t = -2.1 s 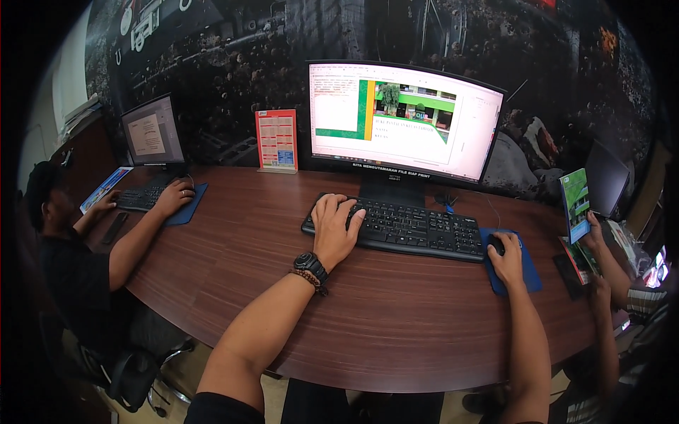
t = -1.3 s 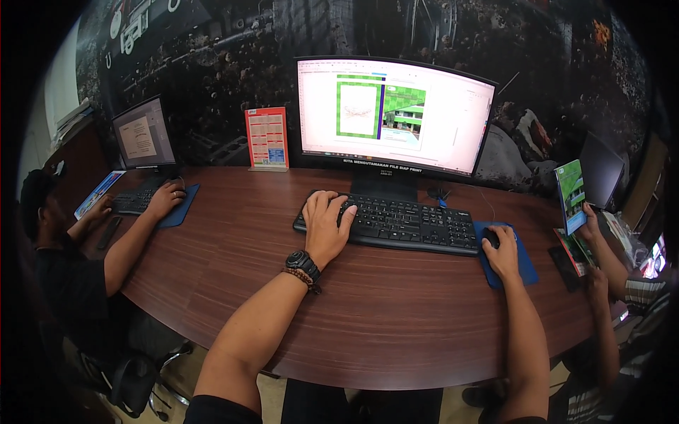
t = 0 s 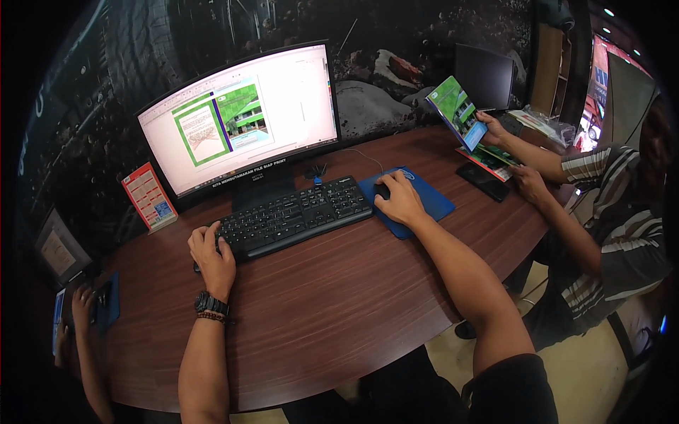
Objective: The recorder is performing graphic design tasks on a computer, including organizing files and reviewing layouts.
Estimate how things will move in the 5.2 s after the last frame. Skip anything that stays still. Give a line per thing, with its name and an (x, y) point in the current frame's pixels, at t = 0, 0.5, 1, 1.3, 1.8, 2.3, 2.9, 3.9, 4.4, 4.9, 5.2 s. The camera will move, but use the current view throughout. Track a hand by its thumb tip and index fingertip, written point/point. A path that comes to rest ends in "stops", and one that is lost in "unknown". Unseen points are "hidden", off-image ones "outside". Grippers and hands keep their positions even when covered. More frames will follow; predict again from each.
left hand: (219, 241)/(216, 223) (218, 250)/(217, 224) (219, 251)/(218, 226) (227, 251)/(225, 227) (226, 250)/(225, 227) (222, 252)/(222, 229) (222, 252)/(225, 232) (229, 249)/(229, 230) stops

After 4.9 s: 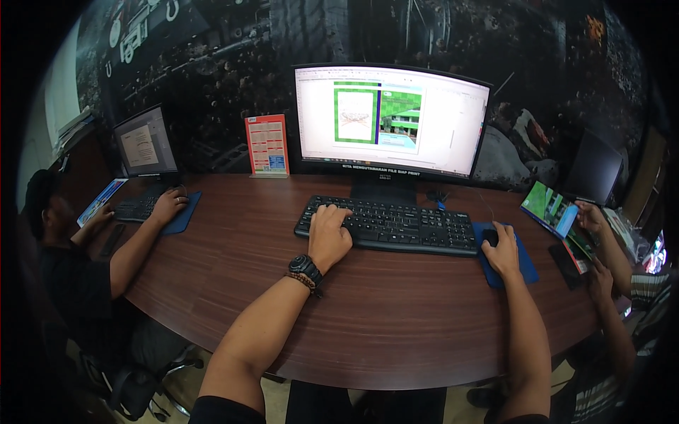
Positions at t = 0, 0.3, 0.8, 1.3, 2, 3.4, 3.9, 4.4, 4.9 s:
left hand: (340, 228)/(349, 214) (341, 228)/(350, 214) (341, 228)/(351, 214) (341, 227)/(351, 216) (341, 228)/(351, 217) (346, 226)/(325, 211) (363, 235)/(347, 212) (404, 232)/(383, 218) (332, 218)/(306, 203)

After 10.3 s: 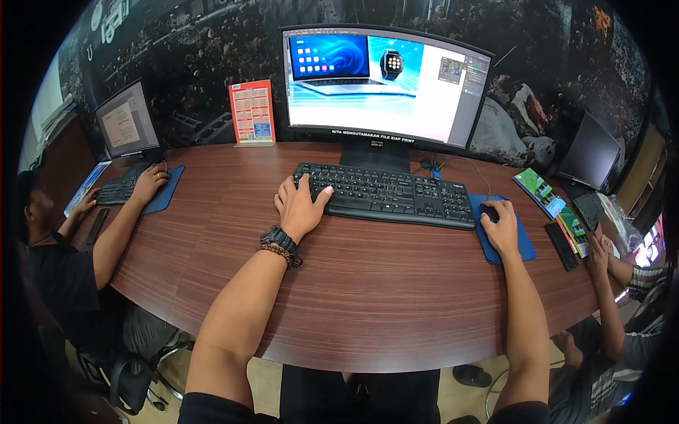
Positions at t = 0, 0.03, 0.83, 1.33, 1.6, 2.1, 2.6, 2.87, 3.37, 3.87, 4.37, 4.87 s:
left hand: (329, 191)/(304, 176) (329, 191)/(304, 176) (325, 189)/(307, 178) (308, 192)/(309, 189) (309, 193)/(308, 187) (313, 190)/(311, 181) (321, 189)/(310, 179) (322, 189)/(310, 179) (323, 189)/(311, 179) (324, 189)/(311, 179) (324, 189)/(311, 179) (310, 191)/(310, 183)

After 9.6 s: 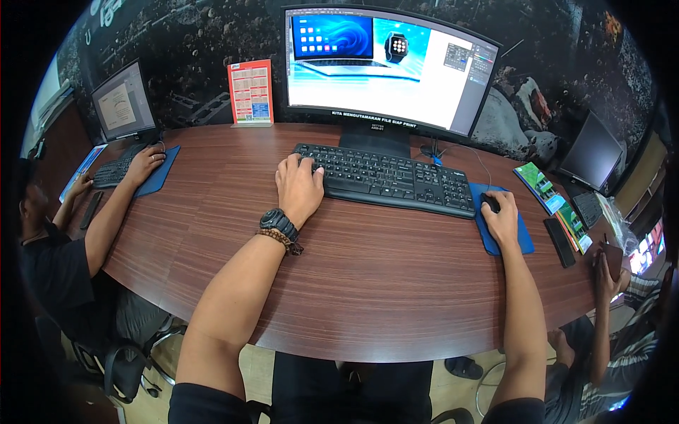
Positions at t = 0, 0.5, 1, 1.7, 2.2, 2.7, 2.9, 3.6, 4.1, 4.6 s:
left hand: (319, 171)/(312, 162) (320, 171)/(312, 162) (320, 171)/(312, 163) (321, 172)/(313, 163) (321, 172)/(313, 163) (323, 172)/(314, 164) (327, 174)/(314, 163) (331, 175)/(316, 163) (347, 188)/(337, 169) (348, 189)/(339, 169)
right hand: (487, 205)/(490, 194) (486, 204)/(490, 194) (485, 204)/(489, 193) (484, 204)/(488, 194) (484, 204)/(488, 194) (485, 205)/(489, 193) (485, 206)/(488, 195) (486, 206)/(489, 196) (482, 210)/(478, 205) (482, 210)/(479, 205)

